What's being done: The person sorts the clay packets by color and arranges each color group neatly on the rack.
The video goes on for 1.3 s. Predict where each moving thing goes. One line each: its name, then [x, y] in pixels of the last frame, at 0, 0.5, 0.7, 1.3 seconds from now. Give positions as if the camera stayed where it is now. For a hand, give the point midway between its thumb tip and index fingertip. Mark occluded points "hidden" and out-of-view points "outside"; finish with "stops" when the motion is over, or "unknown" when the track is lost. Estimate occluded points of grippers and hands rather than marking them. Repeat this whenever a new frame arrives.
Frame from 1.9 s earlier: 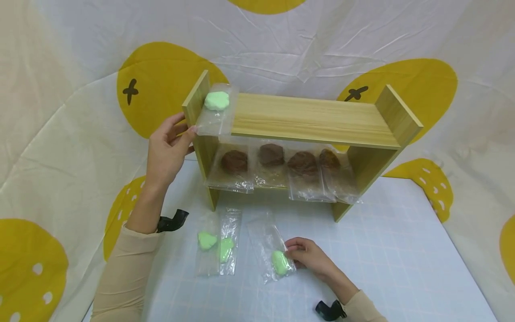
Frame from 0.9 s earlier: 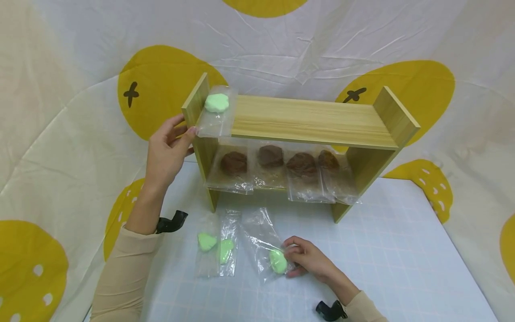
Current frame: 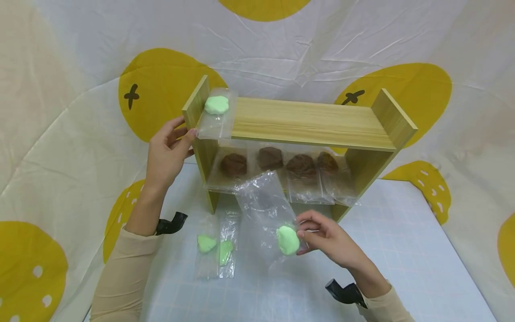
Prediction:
green clay packet: [273, 220] [275, 189] [275, 191] [276, 171]
right hand: [297, 232] [304, 202] [305, 206] [310, 186]

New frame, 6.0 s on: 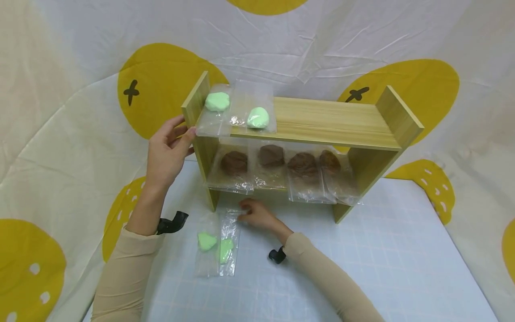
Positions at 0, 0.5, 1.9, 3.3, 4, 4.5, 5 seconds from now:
green clay packet: [229, 243] [227, 244] [237, 246] [258, 243] [292, 182] [317, 147] [310, 143]
right hand: [237, 213] [236, 220] [249, 231] [279, 227] [321, 185] [339, 162] [326, 159]

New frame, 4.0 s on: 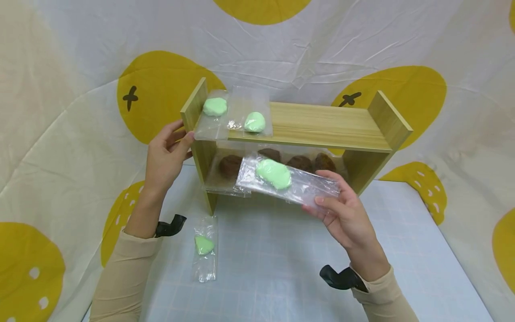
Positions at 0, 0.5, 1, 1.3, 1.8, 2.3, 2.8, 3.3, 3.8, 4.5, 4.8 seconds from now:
green clay packet: [288, 182] [311, 149] [305, 145] [299, 147] [294, 135] [289, 124] stops
right hand: [316, 187] [333, 163] [321, 161] [313, 170] [310, 158] [306, 149] [304, 149] [277, 173] [236, 220] [217, 227] [209, 235]

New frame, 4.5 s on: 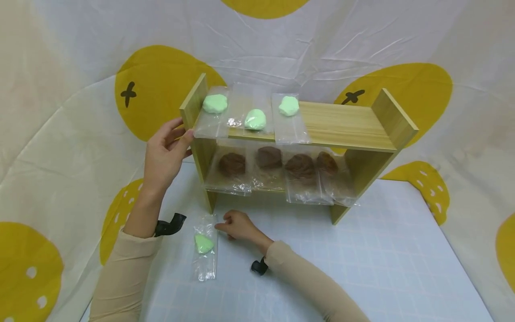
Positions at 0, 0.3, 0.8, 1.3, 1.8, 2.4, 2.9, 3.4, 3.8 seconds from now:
green clay packet: [204, 247] [204, 247] [203, 249] [203, 250] [205, 248] [215, 249] [225, 253] [257, 239] [293, 206]
right hand: [216, 226] [209, 234] [205, 238] [203, 239] [205, 234] [216, 239] [227, 238] [262, 219] [297, 191]

